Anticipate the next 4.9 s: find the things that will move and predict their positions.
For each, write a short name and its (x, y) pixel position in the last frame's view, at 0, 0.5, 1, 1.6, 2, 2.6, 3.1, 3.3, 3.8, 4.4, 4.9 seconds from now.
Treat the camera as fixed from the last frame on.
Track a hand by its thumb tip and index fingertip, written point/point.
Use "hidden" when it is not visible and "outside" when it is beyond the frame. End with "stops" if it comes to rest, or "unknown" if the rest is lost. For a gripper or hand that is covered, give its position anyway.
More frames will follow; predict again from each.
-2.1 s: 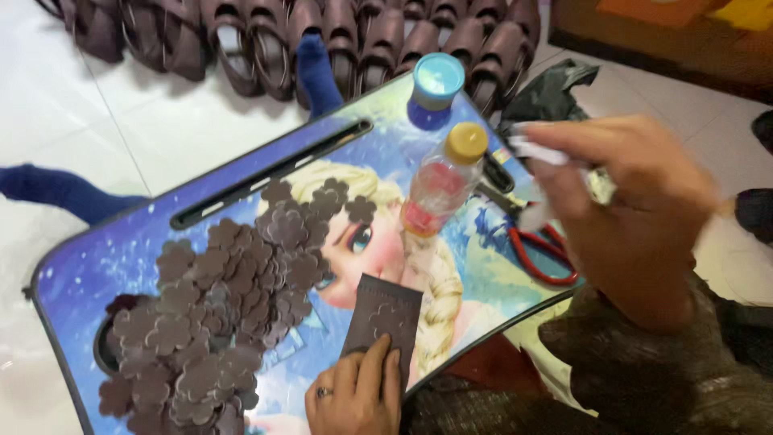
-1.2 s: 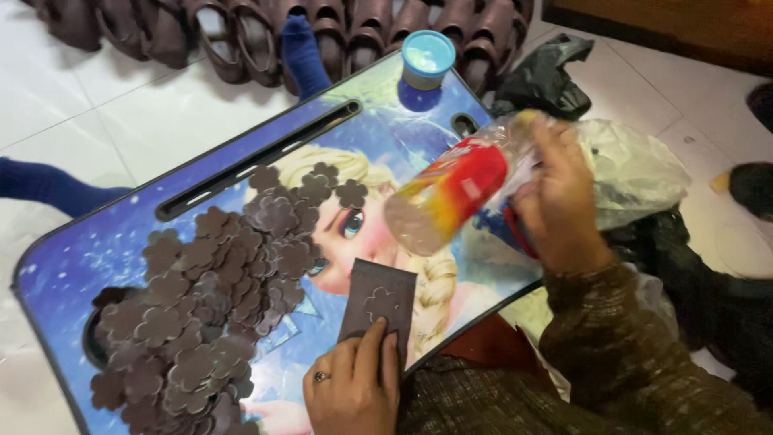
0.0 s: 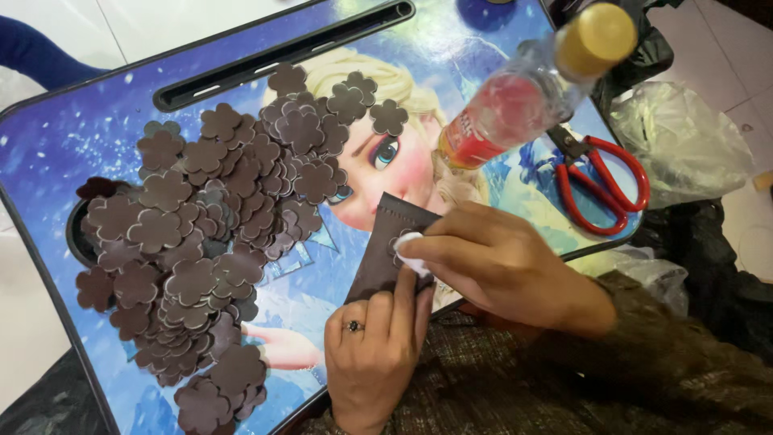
small white cloth: (411, 250) (397, 243) (413, 233) (423, 226) (430, 247) (427, 258) (445, 226) (441, 224) (434, 224) (400, 241) (412, 271)
brown rectangular leather piece: (391, 248) (391, 248) (391, 248) (391, 248) (391, 248) (391, 248) (418, 262) (416, 264) (415, 271) stops
left hand: (425, 290)/(400, 265) (428, 288)/(403, 274) (428, 288)/(405, 261) (430, 288)/(404, 262) (424, 289)/(402, 263) (424, 286)/(403, 261) (419, 261)/(407, 220) (423, 257)/(413, 230) (396, 266)/(374, 264) (402, 276)/(390, 258) (399, 275)/(394, 255)
right hand: (429, 266)/(410, 244) (422, 261)/(401, 244) (433, 245)/(415, 228) (441, 244)/(426, 231) (450, 256)/(432, 243) (440, 261)/(431, 252) (458, 236)/(449, 220) (446, 239)/(439, 212) (440, 236)/(436, 218) (419, 256)/(405, 235) (437, 288)/(419, 264)

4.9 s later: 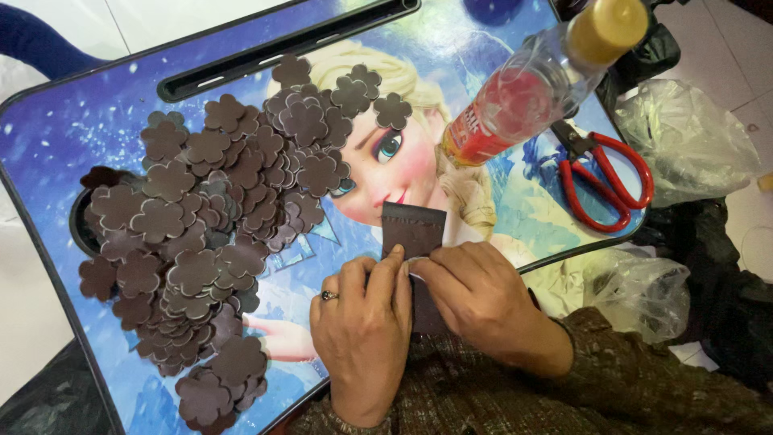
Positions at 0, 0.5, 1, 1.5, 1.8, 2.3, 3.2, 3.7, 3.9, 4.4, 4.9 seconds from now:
clear plastic bottle with red label and yellow cap: (534, 91) (534, 91) (534, 91) (534, 91) (534, 91) (534, 91) (534, 91) (525, 97) (522, 96) (530, 119) (511, 92)
small white cloth: (414, 266) (424, 248) (423, 231) (416, 256) (424, 258) (446, 229) (621, 66) (581, 50) (624, 76) (575, 149) (601, 75)
brown leather flower cutout: (407, 251) (407, 251) (408, 251) (400, 253) (401, 254) (336, 305) hidden hidden hidden hidden hidden
brown leather flower cutout: (393, 111) (393, 111) (393, 111) (393, 111) (393, 111) (393, 111) hidden hidden hidden (375, 126) (425, 266)
left hand: (401, 270)/(396, 250) (401, 269)/(396, 251) (402, 268)/(396, 252) (401, 270)/(373, 231) (402, 269)/(383, 237) (324, 327)/(313, 314) (415, 138)/(404, 121) (380, 141)/(383, 137) (380, 141)/(382, 135) (364, 139)/(365, 130) (430, 284)/(421, 269)
right hand: (438, 284)/(421, 259) (430, 262)/(423, 245) (426, 241)/(421, 229) (423, 254)/(416, 240) (433, 256)/(425, 241) (444, 232)/(441, 217) (633, 65)/(643, 49) (522, 114)/(571, 44) (581, 52)/(623, 22) (653, 75)/(635, 71) (545, 85)/(615, 43)

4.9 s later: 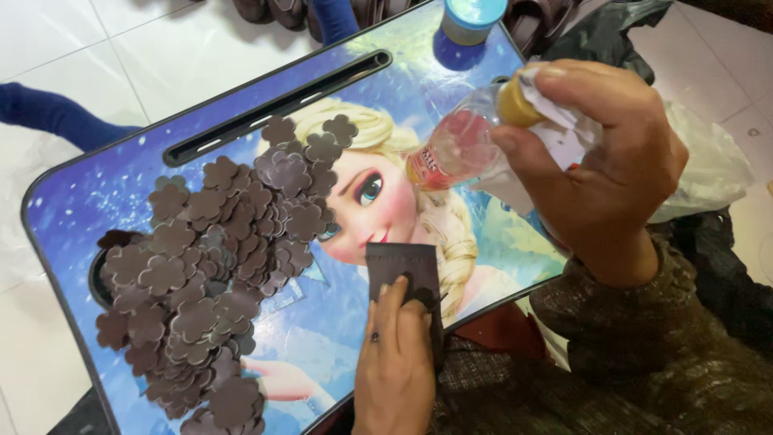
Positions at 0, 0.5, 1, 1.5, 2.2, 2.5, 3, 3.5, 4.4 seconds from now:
clear plastic bottle with red label and yellow cap: (471, 137) (535, 145) (540, 156) stops
small white cloth: (553, 115) (655, 121) (643, 123) (545, 254) (369, 247) (368, 246) (375, 238) (390, 239) (384, 256)
brown rectangular leather piece: (403, 296) (380, 251) (355, 238) stops
brown leather flower cutout: (417, 297) (422, 278) (413, 292) (378, 243) (382, 248) (384, 249) (387, 253) (393, 253) (383, 264)
left hand: (427, 313)/(416, 299) (401, 292)/(399, 270) (389, 299)/(380, 286) (379, 296)/(371, 265) (401, 295)/(380, 258) (402, 295)/(385, 260) (404, 293)/(386, 261) (412, 300)/(390, 266) (404, 295)/(378, 259)
right hand: (506, 126)/(560, 88) (594, 134)/(645, 88) (654, 151)/(654, 114) (564, 240)/(559, 223) (384, 251)/(377, 242) (379, 249)/(374, 244) (387, 233)/(387, 223) (403, 236)/(402, 229) (399, 263)/(396, 253)

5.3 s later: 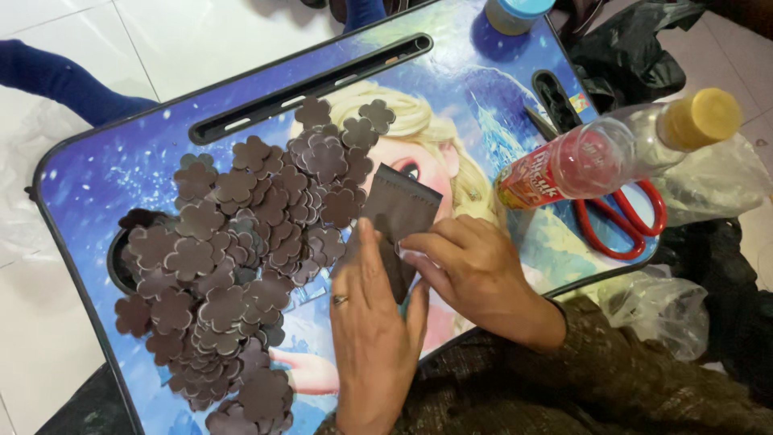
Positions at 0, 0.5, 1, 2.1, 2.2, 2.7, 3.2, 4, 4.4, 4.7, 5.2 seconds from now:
clear plastic bottle with red label and yellow cap: (606, 153) (606, 153) (606, 153) (606, 153) (606, 153) (606, 153) (592, 161) (593, 82) (576, 81) (585, 75) (585, 75)
small white cloth: (405, 251) (405, 246) (405, 262) (430, 220) (426, 221) (732, 159) (659, 152) (729, 74) (681, 40) (650, 133) (381, 240)
brown leather flower cutout: (391, 251) (395, 248) (394, 249) (407, 241) (407, 237) (404, 233) (402, 221) (395, 229) (395, 229) (399, 233) (399, 235)
left hand: (422, 284)/(374, 225) (414, 284)/(399, 226) (414, 284)/(399, 226) (417, 273)/(398, 229) (416, 256)/(396, 226) (397, 253)/(381, 225) (371, 250)/(369, 243) (388, 281)/(368, 259) (400, 289)/(381, 261) (419, 289)/(390, 244) (421, 288)/(397, 251)
right hand: (412, 261)/(411, 244) (418, 257)/(408, 243) (418, 265)/(405, 252) (438, 235)/(437, 226) (433, 221)/(429, 213) (714, 179)/(729, 146) (606, 176)/(668, 130) (673, 74)/(711, 44) (623, 89)/(624, 58) (598, 135)/(592, 105) (413, 248)/(387, 237)

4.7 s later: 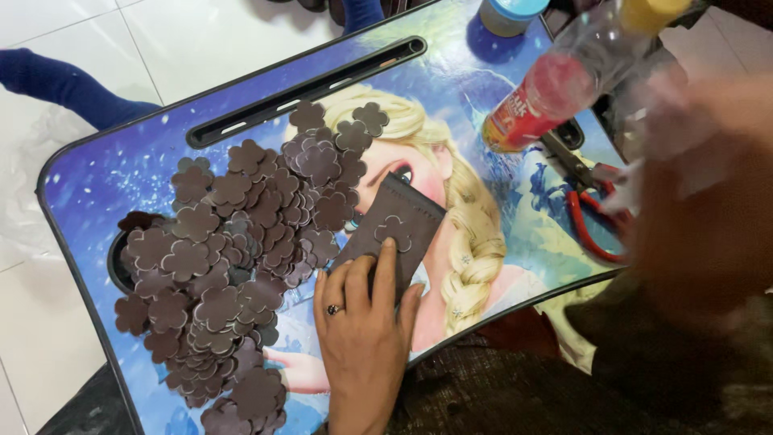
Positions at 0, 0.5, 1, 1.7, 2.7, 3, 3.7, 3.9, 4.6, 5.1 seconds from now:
small white cloth: (646, 133) (379, 241) (391, 220) (414, 201) (423, 255) (417, 246) (414, 252) (400, 246) (398, 253) (403, 240)
left hand: (417, 289)/(387, 245) (419, 289)/(395, 252) (421, 290)/(395, 250) (420, 291)/(396, 250) (418, 290)/(394, 246) (417, 286)/(394, 243) (416, 285)/(373, 228) (405, 271)/(385, 210) (412, 277)/(391, 218) (415, 274)/(393, 216)
right hand: (594, 135)/(587, 106) (410, 249)/(384, 239) (415, 235)/(389, 220) (434, 216)/(412, 204) (439, 268)/(423, 254) (433, 255)/(416, 242) (428, 255)/(409, 240) (415, 259)/(397, 237) (416, 268)/(400, 255) (424, 250)/(400, 232)

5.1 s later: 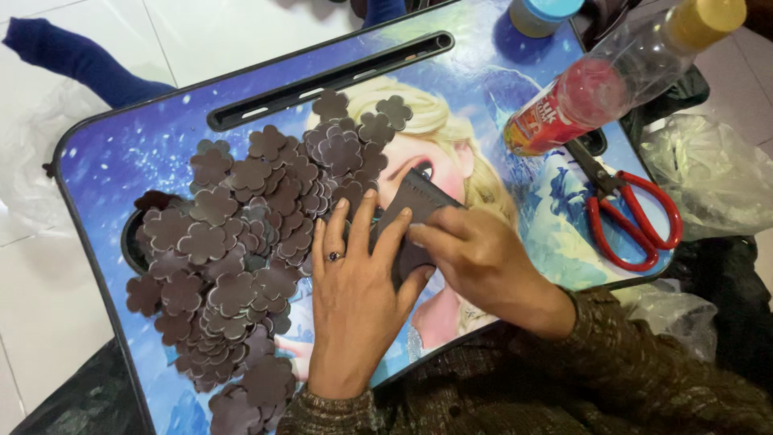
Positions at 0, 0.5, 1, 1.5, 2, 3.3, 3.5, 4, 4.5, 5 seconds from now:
small white cloth: (414, 237) (430, 245) (444, 227) (416, 219) (401, 240) (456, 208) (455, 212) (460, 209) (458, 268) (492, 246)
left hand: (424, 272)/(407, 212) (411, 246)/(403, 213) (413, 246)/(386, 215) (412, 246)/(389, 225) (410, 246)/(369, 198) (416, 245)/(401, 225) (418, 242)/(408, 229) (245, 367)/(235, 348) (440, 281)/(424, 249) (421, 232)/(413, 225)
right hand: (434, 249)/(412, 229) (451, 256)/(432, 245) (462, 243)/(444, 225) (426, 223)/(419, 212) (406, 233)/(398, 226) (458, 183)/(449, 172) (460, 184)/(450, 172) (454, 190)/(451, 173) (460, 272)/(446, 258) (487, 257)/(474, 242)

